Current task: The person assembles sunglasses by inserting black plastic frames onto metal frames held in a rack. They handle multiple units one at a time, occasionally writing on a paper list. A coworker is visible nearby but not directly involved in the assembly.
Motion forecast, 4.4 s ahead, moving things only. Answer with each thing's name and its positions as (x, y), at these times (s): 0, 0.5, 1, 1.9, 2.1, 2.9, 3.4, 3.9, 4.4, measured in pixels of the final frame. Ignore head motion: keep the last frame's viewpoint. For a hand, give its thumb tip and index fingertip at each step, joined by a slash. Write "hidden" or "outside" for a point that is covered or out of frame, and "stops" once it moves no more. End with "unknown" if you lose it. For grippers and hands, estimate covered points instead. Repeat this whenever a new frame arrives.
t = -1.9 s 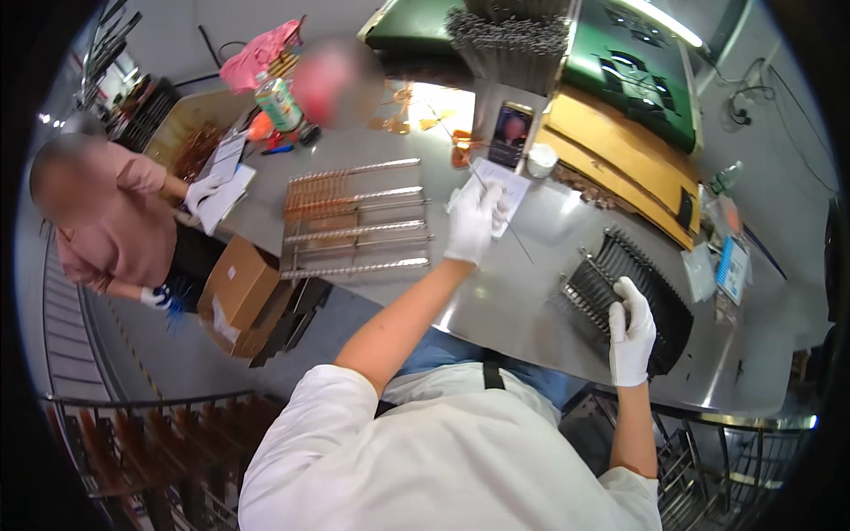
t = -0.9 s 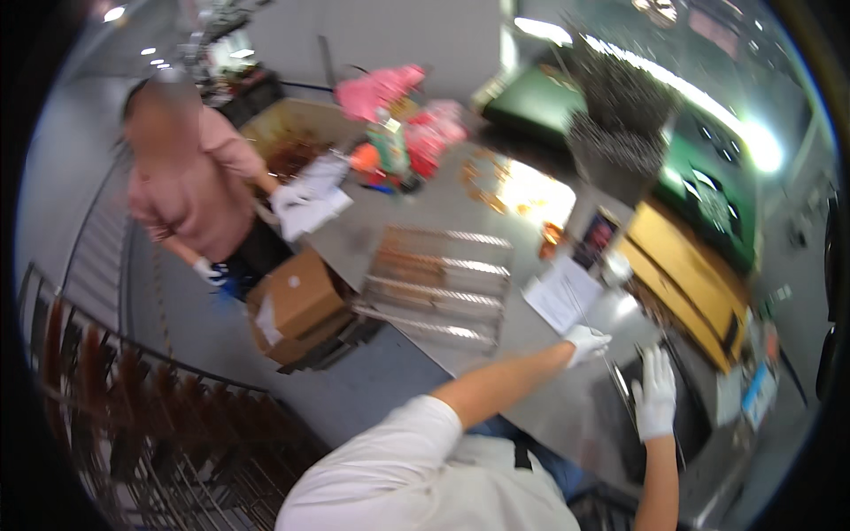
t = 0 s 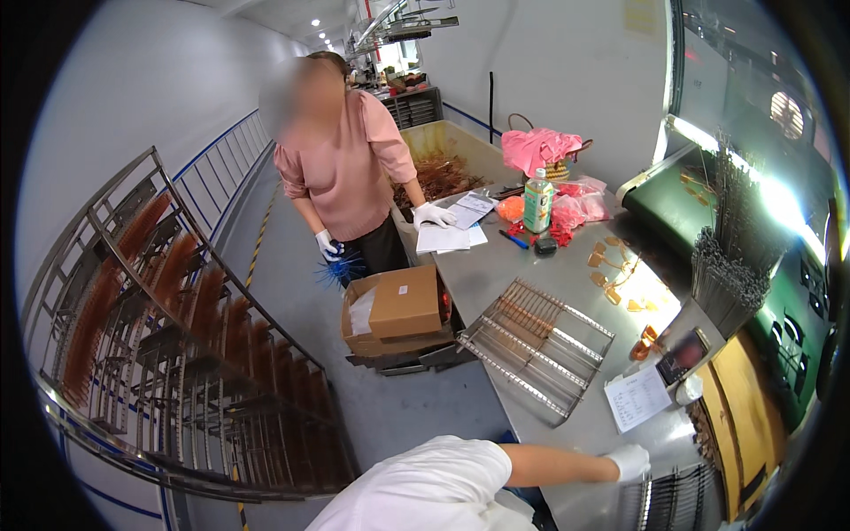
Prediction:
metal rack of black lenses: (673, 511) (675, 506) (668, 512) (653, 523) (656, 521) (647, 521) (643, 515) (640, 502) (641, 504)
thin metal rod: hidden hidden hidden hidden (768, 219) (644, 405) (644, 425) (644, 402) (650, 434)
left hand: (641, 468)/(636, 465) (626, 489)/(626, 488) (714, 371)/(716, 360) (768, 254)/(767, 252) (781, 218)/(781, 212) (652, 401)/(651, 404) (651, 422)/(651, 422) (657, 412)/(656, 416) (661, 429)/(662, 434)

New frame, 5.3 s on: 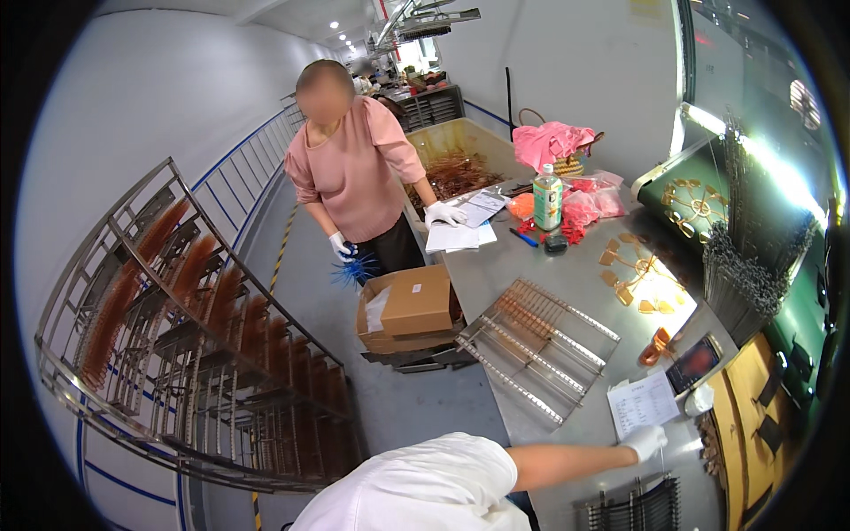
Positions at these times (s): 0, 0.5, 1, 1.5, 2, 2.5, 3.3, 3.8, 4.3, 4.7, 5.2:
metal rack of black lenses: (635, 514) (636, 520) outside outside (632, 525) (625, 510) (634, 511) (640, 509) (738, 487) hidden hidden
left hand: (663, 445)/(658, 448) (657, 482)/(664, 467) (574, 505)/(612, 487) (593, 519)/(596, 508) (564, 513)/outside (580, 468)/(561, 489) outside (566, 525)/(584, 530) (632, 512)/(652, 502) unknown

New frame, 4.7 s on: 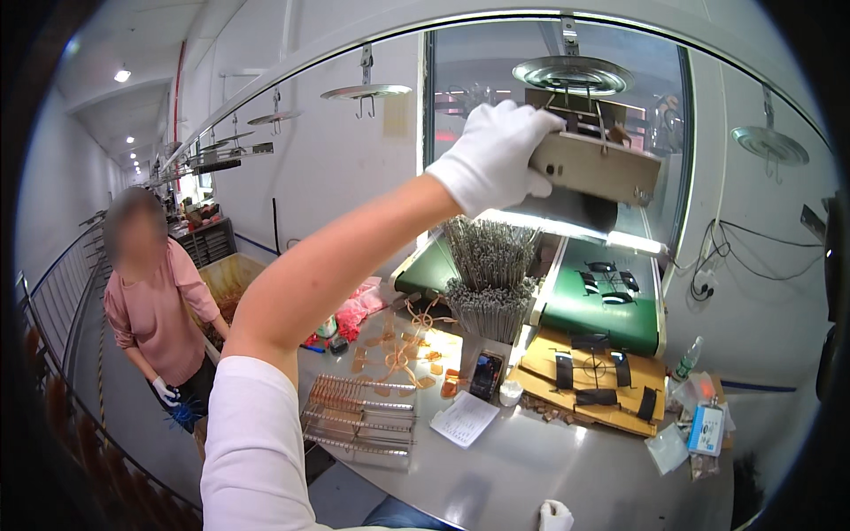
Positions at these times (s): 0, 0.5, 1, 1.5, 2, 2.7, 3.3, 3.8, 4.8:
metal rack of amber lenses: (359, 419) (359, 419) (359, 419) (354, 418) (362, 428) (368, 436) stops
amber lens sprue wheel: (422, 323) (422, 323) (422, 323) (422, 323) (400, 337) (420, 312) (308, 355) (279, 340) (397, 367)
left hand: (538, 188)/(556, 133) (570, 178)/(575, 142) (584, 211)/(594, 186) (392, 449)/(399, 435) (387, 444)/(390, 434) (397, 452)/(404, 451) (332, 370)/(322, 350) (263, 354)/(263, 337) (427, 394)/(432, 372)
right hand: (546, 504)/(547, 503) (543, 504)/(544, 503) (546, 501)/(549, 500) (527, 476)/(526, 471) (412, 362)/(414, 363) (441, 330)/(443, 332) (373, 377)/(372, 371) (401, 346)/(405, 348) (416, 397)/(418, 387)

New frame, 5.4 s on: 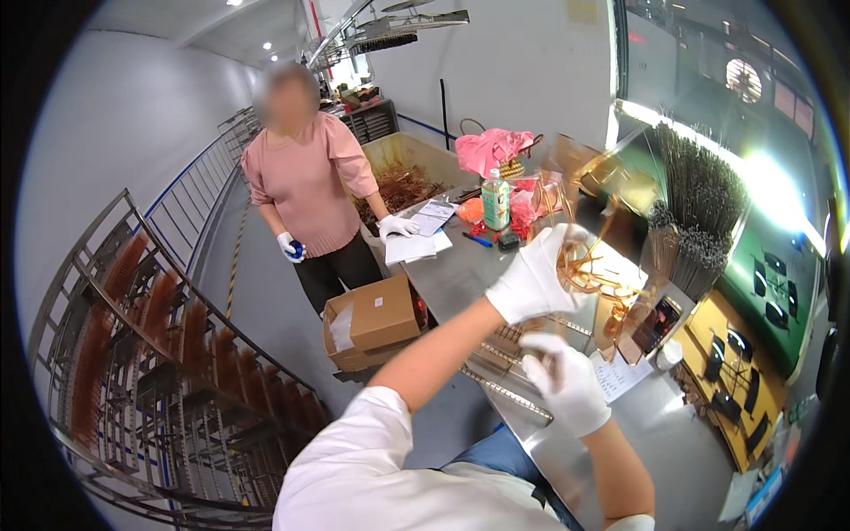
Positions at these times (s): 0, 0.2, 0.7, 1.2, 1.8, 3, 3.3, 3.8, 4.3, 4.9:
amber lens sprue wheel: (584, 252) (541, 281) (547, 324) (480, 327) (522, 303) hidden hidden hidden hidden hidden
amber lens sprue wheel: (579, 260) (536, 288) (555, 327) (486, 333) (518, 306) hidden hidden hidden hidden hidden
stack of amber lenses: hidden (522, 470) (593, 399) (672, 370) (553, 386) (533, 417) (517, 387) (518, 371) (542, 335) (551, 348)
left hand: (586, 292)/(581, 235) (522, 309)/(533, 260) (525, 342)/(547, 340) (465, 363)/(508, 324) (499, 269)/(519, 281) (541, 436)/(547, 418) (528, 389)/(533, 389) (518, 397)/(533, 381) (513, 321)/(534, 305) (508, 320)/(523, 303)
right hand: (516, 386)/(527, 341) (530, 452)/(512, 428) (651, 402)/(560, 374) (633, 374)/(644, 348) (570, 379)/(565, 369) (519, 433)/(561, 380) (529, 427)/(525, 378) (500, 416)/(507, 366) (527, 346)/(537, 325) (537, 370)/(550, 332)

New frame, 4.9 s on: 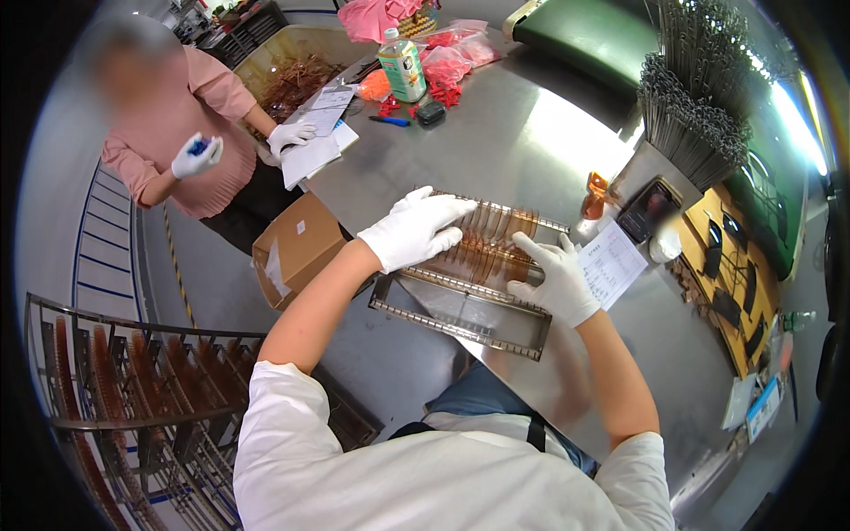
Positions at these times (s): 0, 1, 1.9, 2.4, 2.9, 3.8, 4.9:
metal rack of amber lenses: (471, 276) (473, 271) (473, 271) (467, 274) (473, 286) (476, 272) (452, 267)
thin metal rod: hidden (737, 138) (515, 45) (318, 188) (392, 224) (445, 238) hidden
stack of amber lenses: (521, 252) (503, 243) (503, 243) (508, 255) (512, 266) (510, 261) (479, 251)
left hand: (456, 234)/(473, 205) (496, 249)/(507, 202) (428, 149)/(394, 75) (347, 193)/(350, 195) (360, 200)/(363, 204) (369, 209)/(381, 211) (375, 208)/(386, 210)
right hand: (510, 293)/(517, 237) (730, 139)/(739, 127) (663, 8)/outside (450, 213)/(429, 186) (433, 235)/(409, 214) (501, 245)/(478, 225) (519, 253)/(505, 228)

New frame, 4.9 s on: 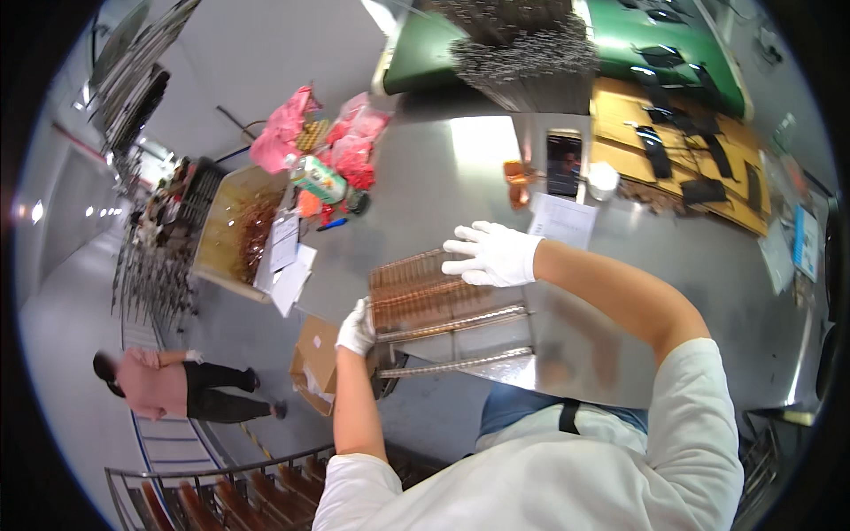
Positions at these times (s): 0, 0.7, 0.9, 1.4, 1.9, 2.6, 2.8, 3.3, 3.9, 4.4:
empty metal rack: hidden hidden (653, 514) outside (625, 520) (698, 309) (655, 307) (614, 299) (643, 299) (666, 379)
black lens sprue wheel: (687, 153) (687, 153) (687, 153) (687, 153) (687, 153) (687, 153) (687, 153) (643, 149) (688, 193) (626, 313)
left hand: (357, 301)/(368, 297) (386, 254)/(380, 239) (389, 246)/(380, 226) (357, 264)/(350, 239) (463, 311)/(465, 289) (651, 371)/(687, 311) (629, 364)/(663, 320) (664, 323)/(641, 328) (637, 363)/(654, 322) (654, 320)/(646, 224)
right hand: (463, 278)/(441, 265) (719, 473)/(725, 469) (657, 491)/(654, 496) outside (595, 515)/(601, 524) (774, 289)/(775, 273) (734, 198)/(731, 171) (682, 127)/(675, 122) (725, 159)/(723, 133) (651, 380)/(623, 357)

